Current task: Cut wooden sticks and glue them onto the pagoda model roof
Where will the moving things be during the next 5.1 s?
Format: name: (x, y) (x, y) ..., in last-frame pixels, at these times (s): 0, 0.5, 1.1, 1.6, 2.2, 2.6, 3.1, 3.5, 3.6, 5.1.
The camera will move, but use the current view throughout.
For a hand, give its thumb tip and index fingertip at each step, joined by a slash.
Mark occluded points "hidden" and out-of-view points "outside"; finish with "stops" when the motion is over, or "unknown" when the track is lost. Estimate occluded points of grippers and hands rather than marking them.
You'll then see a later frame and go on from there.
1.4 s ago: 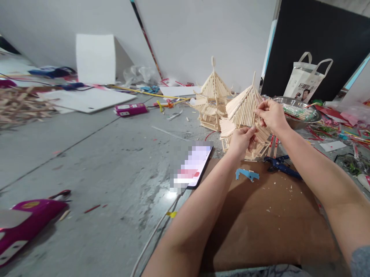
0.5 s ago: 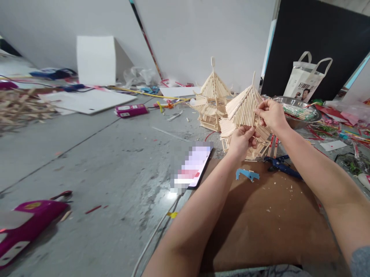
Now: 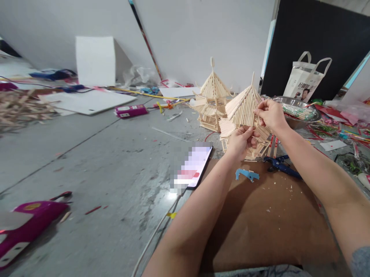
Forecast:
short wooden stick: (253, 120) (259, 124) (284, 154) (270, 161) (271, 163) (272, 161) (269, 159) (272, 163) (271, 163) (282, 173)
blue cutting pliers: (280, 165) (280, 165) (280, 165) (280, 165) (279, 161) (284, 153) (311, 149) (318, 150) (317, 149) (306, 155)
left hand: (255, 126)/(253, 131) (260, 133)/(259, 136) (279, 165)/(277, 167) (269, 172)/(265, 174) (270, 173)/(265, 175) (270, 172)/(266, 175) (267, 170)/(267, 173) (271, 172)/(267, 175) (269, 170)/(265, 174) (280, 183)/(277, 189)
right hand: (250, 109)/(259, 109) (272, 113)/(276, 116) (297, 153)/(294, 153) (302, 156)/(300, 154) (283, 169)/(287, 163) (289, 161)/(291, 156) (302, 167)/(299, 159) (309, 169)/(300, 158) (308, 166)/(296, 156) (292, 168)/(291, 163)

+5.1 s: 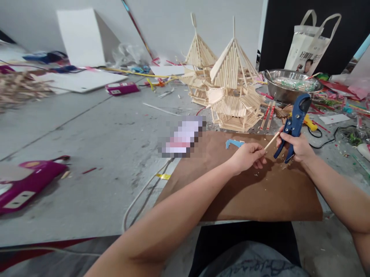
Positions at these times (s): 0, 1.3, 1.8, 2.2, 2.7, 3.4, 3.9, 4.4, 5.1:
short wooden stick: (271, 142) (258, 135) stops
blue cutting pliers: (297, 121) (269, 138) stops
left hand: (268, 152)/(265, 157) (259, 137)/(257, 143) (261, 138)/(259, 144) (260, 139)/(260, 143) (259, 138)/(259, 144) (264, 139)/(262, 147) (265, 141)/(261, 151) (263, 139)/(264, 145) (260, 139)/(260, 143)
right hand: (280, 134)/(281, 131) (277, 151)/(267, 134) (276, 152)/(268, 137) (276, 152)/(268, 140) (275, 152)/(268, 140) (276, 152)/(266, 137) (277, 153)/(266, 138) (277, 153)/(269, 139) (274, 152)/(268, 137)

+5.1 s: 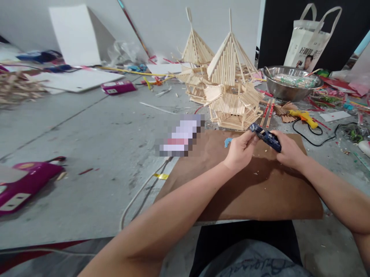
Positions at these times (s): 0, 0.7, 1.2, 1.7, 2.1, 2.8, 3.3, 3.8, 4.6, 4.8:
short wooden stick: (258, 134) (262, 136) (260, 137) (257, 134) (255, 133) (256, 134) (254, 133) (253, 124) (252, 84) (247, 77)
blue cutting pliers: (267, 136) (269, 139) (269, 139) (268, 138) (266, 136) (266, 136) (273, 127) (271, 132) stops
left hand: (260, 137)/(260, 141) (262, 138)/(261, 146) (263, 139)/(260, 147) (263, 138)/(259, 145) (262, 137)/(257, 140) (259, 137)/(258, 140) (255, 134)/(256, 137) (254, 129)/(250, 129) (253, 93)/(255, 102) (249, 88)/(249, 98)
right hand: (274, 150)/(267, 135) (277, 151)/(266, 135) (276, 151)/(267, 137) (276, 152)/(268, 138) (275, 151)/(268, 136) (275, 150)/(269, 139) (273, 138)/(278, 128) (274, 135)/(280, 125) (248, 66)/(257, 74) (247, 59)/(254, 65)

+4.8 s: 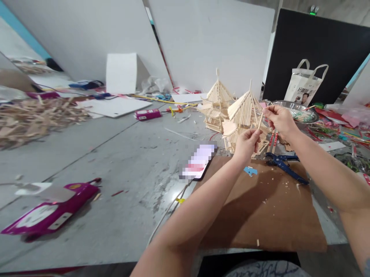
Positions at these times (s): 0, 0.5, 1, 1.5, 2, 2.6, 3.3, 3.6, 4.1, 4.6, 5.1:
short wooden stick: (260, 122) (254, 121) (251, 120) (252, 120) (252, 119) (253, 120) (271, 148) (270, 155) (267, 153) (271, 157) (267, 153)
blue cutting pliers: (281, 162) (281, 162) (281, 162) (281, 162) (281, 162) (281, 162) (281, 162) (281, 162) (287, 148) (286, 146) (279, 158)
left hand: (261, 129)/(260, 136) (258, 127)/(254, 132) (253, 125)/(254, 129) (254, 125)/(253, 129) (255, 124)/(251, 130) (256, 127)/(254, 132) (268, 151)/(269, 156) (267, 155)/(265, 162) (264, 155)/(265, 161) (269, 158)/(269, 167) (264, 155)/(266, 157)
right hand: (261, 110)/(265, 114) (256, 112)/(259, 108) (250, 114)/(256, 107) (250, 113)/(257, 107) (249, 113)/(257, 107) (253, 111)/(259, 109) (275, 149)/(274, 150) (285, 174)/(289, 169) (292, 159)/(291, 156) (282, 166)/(274, 155) (280, 168)/(277, 154)

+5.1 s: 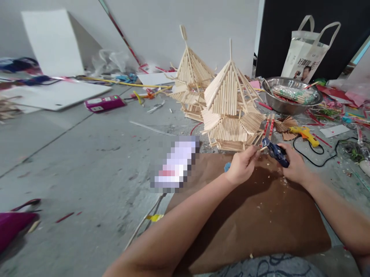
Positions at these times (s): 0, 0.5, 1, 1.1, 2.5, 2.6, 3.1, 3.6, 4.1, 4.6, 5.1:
short wooden stick: (262, 149) (264, 152) (263, 153) (263, 153) (260, 153) (260, 153) (261, 153) (259, 143) (253, 134) (245, 119) (242, 107)
blue cutting pliers: (277, 152) (275, 156) (274, 156) (274, 156) (272, 156) (272, 156) (274, 154) (281, 143) (273, 151) (274, 154) (274, 154)
left hand: (258, 153)/(262, 153) (260, 157)/(264, 160) (260, 158)/(264, 160) (260, 158)/(263, 161) (258, 158)/(261, 160) (258, 158)/(261, 159) (261, 158)/(263, 157) (257, 148)/(258, 148) (253, 139)/(251, 146) (247, 124)/(246, 132) (243, 111)/(243, 121)
right hand: (278, 164)/(275, 147) (278, 168)/(272, 151) (276, 168)/(272, 154) (276, 168)/(272, 155) (276, 167)/(274, 157) (276, 167)/(274, 157) (278, 165)/(277, 158) (279, 151)/(287, 138) (273, 158)/(277, 142) (256, 108)/(258, 103) (242, 97)/(244, 84)

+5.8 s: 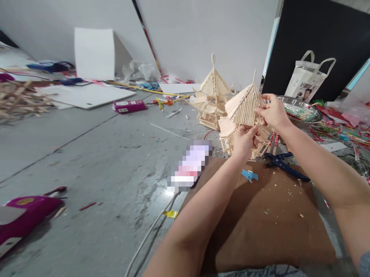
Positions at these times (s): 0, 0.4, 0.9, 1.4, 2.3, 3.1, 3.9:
short wooden stick: (254, 119) (255, 118) (254, 117) (255, 120) (255, 123) (247, 122) (247, 122)
yellow hot glue gun: (307, 147) (307, 147) (307, 147) (307, 147) hidden (298, 115) (282, 123)
left hand: (259, 123)/(253, 130) (259, 122)/(253, 129) (259, 123)/(252, 129) (258, 123)/(252, 131) (259, 128)/(256, 135) (248, 125)/(251, 132) (248, 125)/(252, 132)
right hand: (253, 108)/(258, 97) (253, 110)/(259, 98) (253, 110)/(260, 98) (283, 114)/(283, 111) unknown

